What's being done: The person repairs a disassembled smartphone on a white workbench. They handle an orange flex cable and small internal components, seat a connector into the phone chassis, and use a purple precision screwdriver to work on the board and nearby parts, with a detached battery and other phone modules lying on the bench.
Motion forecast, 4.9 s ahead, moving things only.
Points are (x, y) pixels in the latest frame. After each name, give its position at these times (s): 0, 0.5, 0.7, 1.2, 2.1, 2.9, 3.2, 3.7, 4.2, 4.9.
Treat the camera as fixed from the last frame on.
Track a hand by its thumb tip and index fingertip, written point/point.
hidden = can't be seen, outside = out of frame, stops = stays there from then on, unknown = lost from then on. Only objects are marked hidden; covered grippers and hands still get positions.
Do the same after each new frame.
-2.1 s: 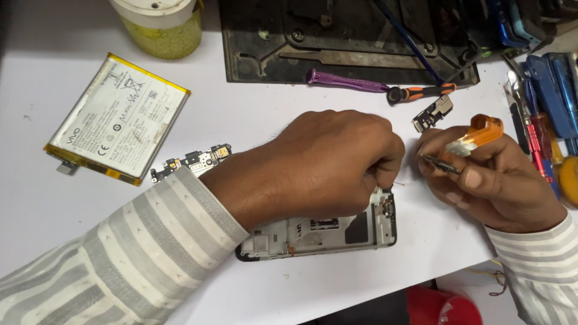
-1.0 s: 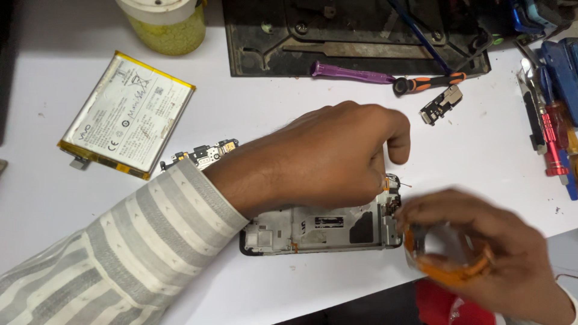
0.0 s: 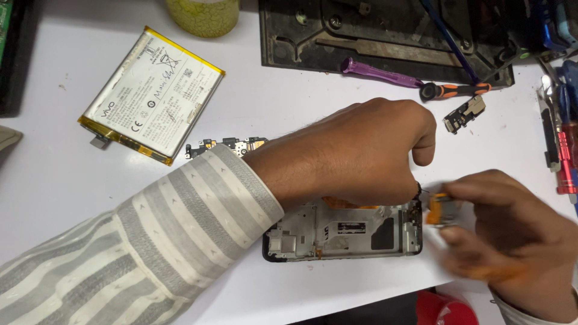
small circuit board with orange flex cable: (441, 212) (448, 151) (424, 117) (371, 85) (340, 88) (239, 89) (172, 76) (34, 80) outside outside
left hand: (397, 189)/(418, 159) (322, 128)/(349, 100) (301, 88)/(322, 74) (335, 44)/(351, 31) (293, 44)/(318, 25) (140, 24)/(199, 4) (61, 7)/outside outside outside unknown
right hand: (449, 229)/(451, 185) (456, 169)/(418, 142) (416, 137)/(396, 105) (373, 97)/(382, 55) (343, 102)/(352, 56) (244, 111)/(254, 48) (176, 103)/(184, 32) (43, 107)/(39, 15) outside outside

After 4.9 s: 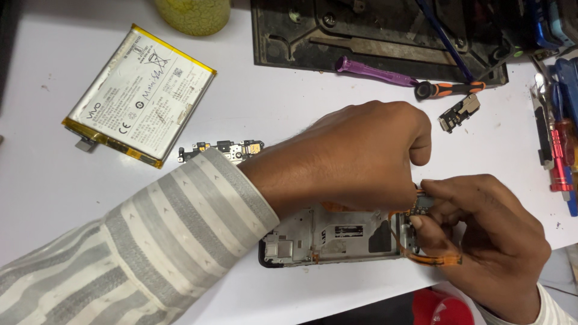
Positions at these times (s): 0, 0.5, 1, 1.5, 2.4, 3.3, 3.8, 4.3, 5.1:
small circuit board with orange flex cable: (419, 206) (362, 197) (323, 211) (328, 253) (293, 260) outside outside (278, 276) (297, 269)
open smartphone chassis: (340, 229) (340, 229) (340, 229) (340, 229) (194, 298) outside (271, 267) stops
left hand: (393, 199)/(403, 164) (319, 185)/(346, 154) (278, 198)/(311, 167) (269, 250)/(311, 199) (200, 245)/(188, 255) (168, 304)/(226, 292) (159, 292)/(217, 283) (229, 235)/(280, 237) (289, 244)/(298, 225)
right hand: (417, 218)/(428, 181) (362, 210)/(370, 168) (324, 227)/(334, 180) (332, 268)/(341, 219) (318, 273)/(329, 236) outside outside (288, 321)/(301, 298) (308, 322)/(319, 294)

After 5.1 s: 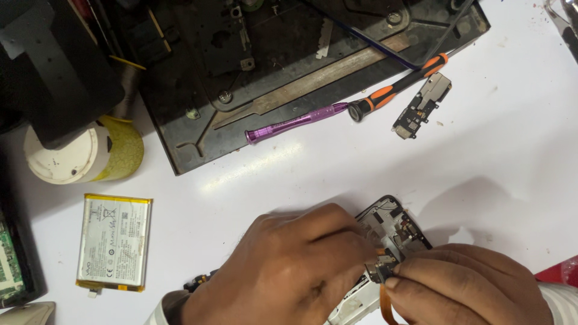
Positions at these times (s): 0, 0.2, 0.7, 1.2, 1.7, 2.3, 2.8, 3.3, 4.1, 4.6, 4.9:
small circuit board with orange flex cable: (381, 269) (383, 268) (386, 261) (400, 257) (404, 256) (404, 249) (372, 242) (358, 238) (383, 219) (332, 217) (338, 245)
open smartphone chassis: (350, 291) (350, 291) (350, 291) (350, 291) (350, 291) (350, 291) (350, 291) (335, 268) (357, 215) stops
left hand: (369, 266)/(370, 254) (361, 270)/(379, 246) (366, 265)/(379, 230) (377, 245)/(389, 233) (370, 237)/(387, 231) (388, 248)/(388, 235) (354, 236)/(363, 227) (339, 232)/(353, 223) (370, 219)/(388, 205) (338, 236)/(322, 198) (336, 251)/(320, 222)
right hand: (403, 293)/(405, 276) (401, 290)/(406, 271) (388, 267)/(411, 251) (407, 266)/(410, 236) (414, 269)/(412, 238) (410, 258)/(401, 229) (391, 254)/(381, 225) (397, 255)/(376, 210) (405, 241)/(383, 208) (409, 194)/(377, 178) (401, 189)/(379, 191)

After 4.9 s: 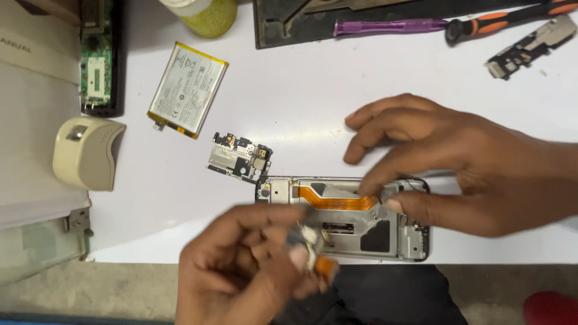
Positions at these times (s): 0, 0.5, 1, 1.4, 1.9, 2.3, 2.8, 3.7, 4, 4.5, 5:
small circuit board with orange flex cable: (307, 242) (330, 194) (327, 185) (323, 180) (323, 169) (324, 162) (318, 156) (303, 156) (304, 153) (313, 158) (295, 164)
left hand: (301, 246)/(300, 212) (333, 205)/(322, 184) (325, 198)/(324, 179) (319, 195)/(322, 176) (322, 180)/(321, 163) (326, 172)/(320, 148) (315, 168)/(310, 134) (298, 166)/(296, 130) (299, 162)/(296, 128) (307, 171)/(306, 135) (298, 170)/(284, 139)
right hand: (397, 214)/(372, 206) (368, 194)/(355, 189) (350, 184)/(343, 177) (341, 178)/(332, 167) (339, 168)/(329, 159) (338, 157)/(327, 153) (331, 156)/(328, 156) (314, 157)/(314, 156) (318, 156)/(318, 156) (326, 160)/(327, 159) (311, 169)/(312, 164)

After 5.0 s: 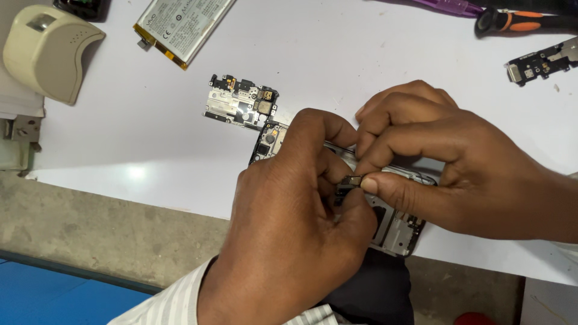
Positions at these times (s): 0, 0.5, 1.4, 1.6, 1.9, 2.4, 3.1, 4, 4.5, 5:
small circuit board with orange flex cable: (351, 183) (347, 186) (351, 186) (356, 186) (372, 185) (375, 189) (373, 195) (367, 203) (370, 207) (363, 206)
left hand: (362, 196)/(348, 143) (355, 199)/(341, 146) (362, 198)/(339, 149) (361, 204)/(343, 153) (370, 210)/(351, 145) (371, 210)/(356, 159) (370, 211)/(357, 175) (360, 223)/(354, 180) (360, 226)/(358, 186) (355, 225)/(350, 187)
right hand: (372, 196)/(370, 187) (376, 193)/(362, 181) (376, 183)/(364, 179) (382, 178)/(371, 175) (401, 174)/(389, 171) (406, 178)/(389, 173) (405, 184)/(387, 174) (394, 200)/(378, 190) (396, 204)/(382, 195) (393, 204)/(376, 196)

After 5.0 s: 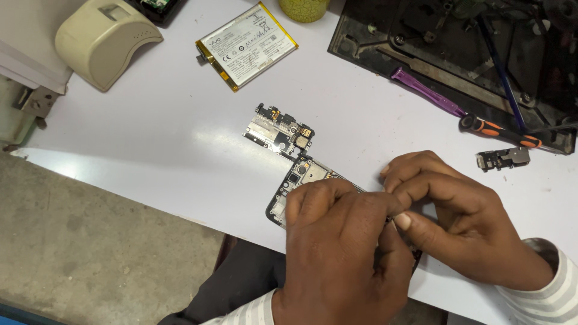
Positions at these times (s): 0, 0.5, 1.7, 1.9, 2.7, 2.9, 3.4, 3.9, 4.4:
small circuit board with orange flex cable: (388, 219) (382, 225) (396, 241) (392, 236) (415, 237) (417, 237) (416, 234) (414, 236) (406, 233)
left hand: (390, 230)/(397, 198) (393, 237)/(393, 209) (365, 255)/(389, 216) (382, 257)/(398, 215) (394, 250)/(411, 210) (398, 247)/(417, 223) (404, 246)/(405, 223) (407, 249)/(405, 221) (400, 245)/(400, 211)
right hand: (403, 223)/(390, 216) (402, 226)/(386, 217) (394, 216)/(399, 216) (397, 231)/(395, 218) (407, 222)/(404, 211) (409, 223)/(406, 209) (415, 227)/(408, 210) (416, 227)/(405, 212) (421, 251)/(421, 222)

